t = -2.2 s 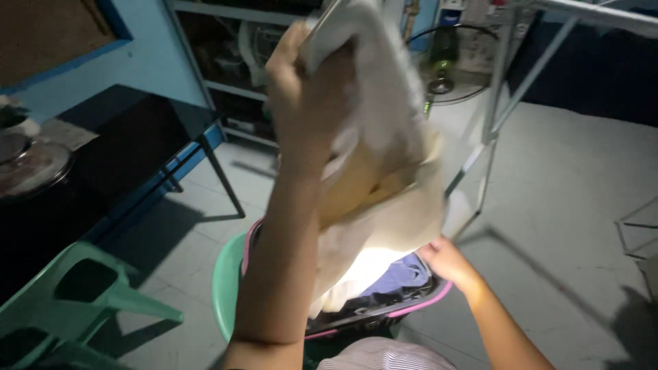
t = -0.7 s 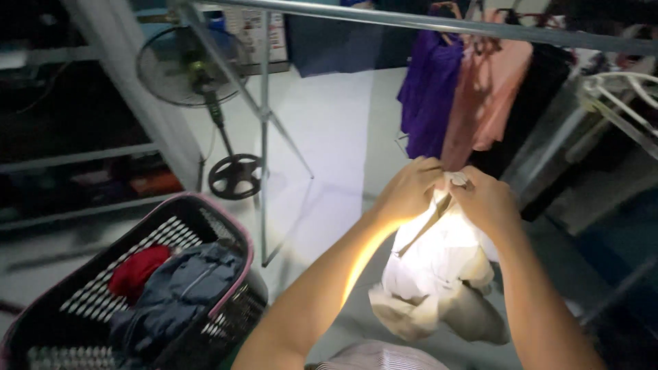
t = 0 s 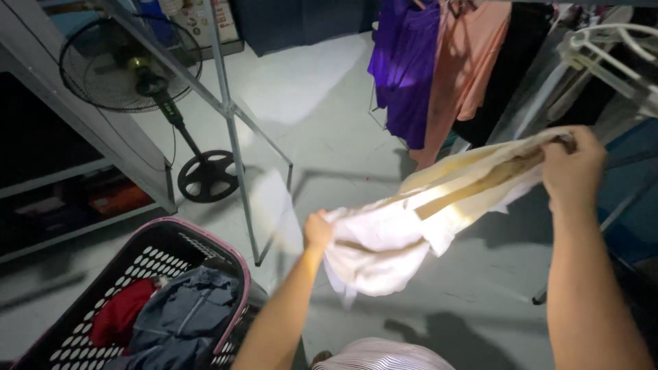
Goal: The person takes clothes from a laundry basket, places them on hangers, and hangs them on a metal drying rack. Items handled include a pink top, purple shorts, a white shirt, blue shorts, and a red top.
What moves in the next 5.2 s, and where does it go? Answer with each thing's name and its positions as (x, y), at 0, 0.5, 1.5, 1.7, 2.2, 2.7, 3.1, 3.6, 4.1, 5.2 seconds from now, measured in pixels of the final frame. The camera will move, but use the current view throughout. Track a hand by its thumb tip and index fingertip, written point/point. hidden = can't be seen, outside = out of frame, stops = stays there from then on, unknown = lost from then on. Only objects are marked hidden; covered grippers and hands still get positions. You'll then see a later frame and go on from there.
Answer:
beige shorts: (422, 216) (411, 237) (411, 286) (416, 257) (433, 181) (421, 286) (486, 239) (512, 203) (518, 190) (539, 174)
left hand: (337, 221)/(328, 217) (320, 172)/(322, 165) (327, 213)/(329, 217) (329, 187)/(332, 189) (331, 180)/(338, 164) (353, 204)/(356, 206) (421, 154)/(423, 156) (536, 151)/(522, 141) (546, 147)/(540, 143) (586, 113)/(582, 116)
right hand: (548, 144)/(546, 136) (527, 204)/(524, 201) (527, 254)/(526, 258) (532, 246)/(530, 253) (535, 247)/(541, 252) (544, 280)/(539, 281) (614, 264)/(603, 262) outside outside (628, 263)/(610, 256)

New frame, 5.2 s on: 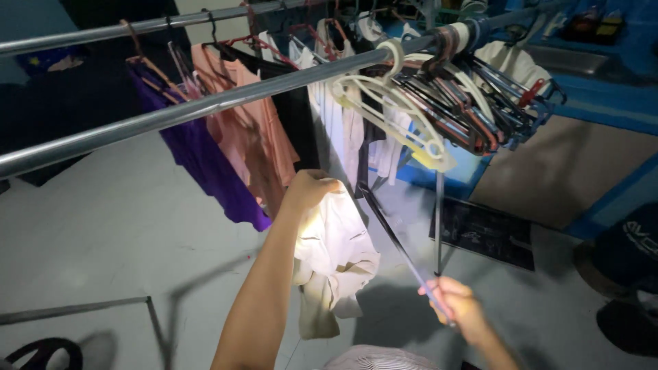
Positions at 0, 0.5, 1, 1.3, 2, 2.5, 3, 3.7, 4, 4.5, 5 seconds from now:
beige shorts: (333, 257) (326, 271) (323, 288) (334, 288) (348, 283) (342, 300) (321, 284) (307, 295) (303, 280) (318, 286) (315, 265)
dark plastic hanger: (403, 252) (397, 257) (347, 326) (368, 280) (371, 252) (365, 255) (336, 246) (298, 241) (298, 241) (302, 251) (301, 218)
left hand: (336, 185)/(337, 184) (327, 196)/(326, 195) (314, 208)/(318, 208) (273, 204)/(274, 208) (296, 262)/(288, 250) (304, 258)/(302, 251) (265, 256)/(262, 247) (233, 255)/(229, 249) (233, 253)/(228, 247) (239, 257)/(235, 252) (366, 300)/(347, 296)
right hand: (438, 294)/(425, 290) (410, 296)/(401, 303) (392, 290)/(399, 284) (410, 256)/(419, 251) (414, 239)/(420, 238) (405, 275)/(425, 261) (397, 253)/(400, 262) (377, 290)/(374, 287) (358, 242)/(364, 211) (359, 248)/(371, 242) (353, 229)/(362, 229)

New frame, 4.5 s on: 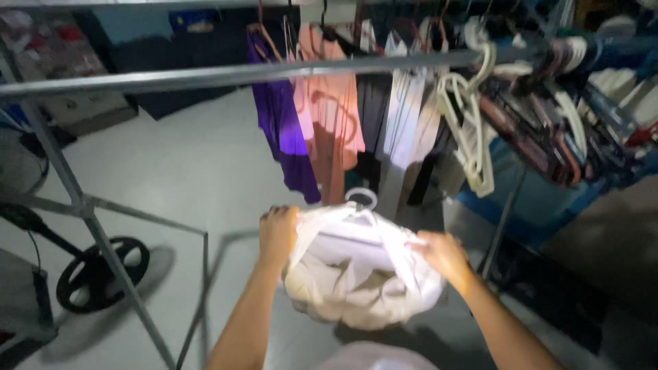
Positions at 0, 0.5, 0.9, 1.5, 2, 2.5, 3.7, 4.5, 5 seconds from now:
beige shorts: (360, 267) (366, 248) (376, 249) (303, 221) (240, 107) (241, 82) (241, 115) stops
dark plastic hanger: (356, 228) (364, 197) (373, 190) (289, 164) (257, 56) (253, 37) (258, 37) hidden hidden
left hand: (300, 218)/(298, 214) (402, 293)/(386, 283) (375, 293)/(383, 284) (295, 257)/(298, 259) (261, 127)/(257, 121) (274, 120)/(256, 98) (291, 202)/(278, 189) (177, 335)/(175, 325) outside
right hand: (409, 246)/(422, 245) (409, 224)/(418, 228) (410, 225)/(424, 235) (332, 186)/(342, 189) (285, 94)/(301, 104) (276, 64)/(288, 69) (311, 202)/(316, 203) (232, 311)/(226, 312) outside

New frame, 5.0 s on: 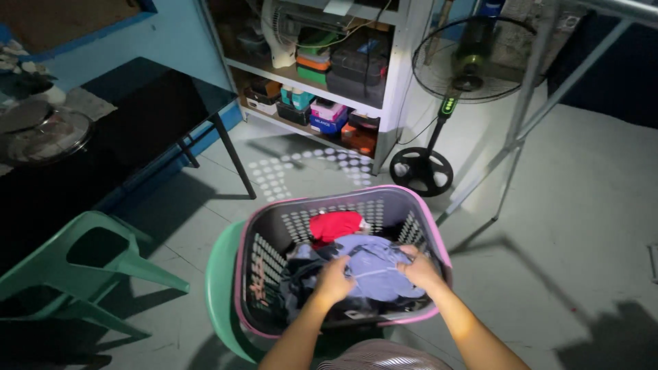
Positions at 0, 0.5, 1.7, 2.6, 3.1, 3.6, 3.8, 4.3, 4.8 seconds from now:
blue elastic-waist pants: (360, 269) (330, 256) (454, 194) outside outside outside outside outside outside
left hand: (355, 280)/(347, 257) (367, 288)/(347, 243) (412, 97)/(446, 91) outside outside outside outside outside (591, 341)/(589, 343)
right hand: (396, 260)/(398, 250) (375, 248)/(377, 249) (569, 267)/(558, 253) outside outside outside outside outside outside

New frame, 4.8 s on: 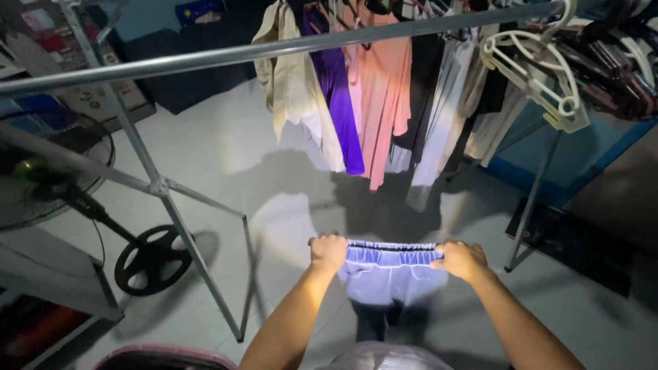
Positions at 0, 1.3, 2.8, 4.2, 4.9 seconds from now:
blue elastic-waist pants: (391, 283) (468, 243) (444, 178) (468, 169) (472, 178)
white plastic hanger with looped ends: (535, 68) (535, 68) (574, 101) (566, 110) (498, 109)
left hand: (338, 250)/(339, 250) (441, 178)/(444, 175) (447, 121)/(444, 126) (485, 123)/(485, 109) (437, 122)/(435, 106)
right hand: (432, 270)/(436, 259) (524, 210)/(526, 198) (627, 139)/(613, 135) (512, 185)/(517, 168) (546, 174)/(544, 155)

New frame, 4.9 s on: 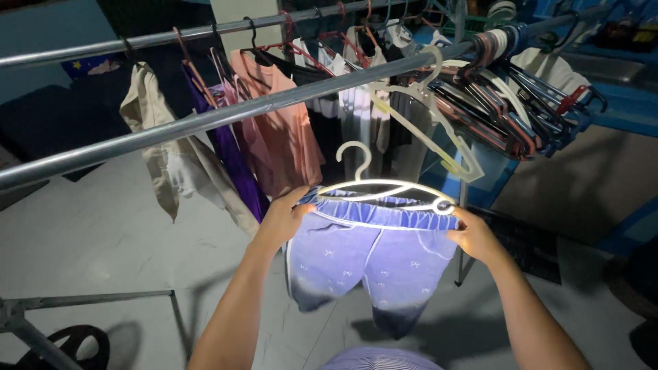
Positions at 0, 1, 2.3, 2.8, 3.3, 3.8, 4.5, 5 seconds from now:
blue elastic-waist pants: (370, 257) (374, 263) (372, 255) (382, 252) (381, 251) (372, 244) (315, 281) (220, 266)
white plastic hanger with looped ends: (370, 193) (375, 204) (385, 204) (382, 198) (391, 192) (377, 195) (297, 221) (185, 206)
left hand: (314, 206)/(311, 186) (318, 222)/(315, 199) (333, 208)/(329, 196) (328, 206)/(326, 196) (327, 202)/(324, 180) (309, 203)/(305, 192) (231, 237)/(224, 229) (139, 225)/(114, 218)
right hand: (446, 234)/(441, 212) (453, 231)/(450, 217) (436, 228)/(435, 207) (424, 220)/(435, 198) (446, 209)/(451, 206) (429, 223)/(442, 213) (361, 249)/(353, 236) (243, 227)/(250, 220)

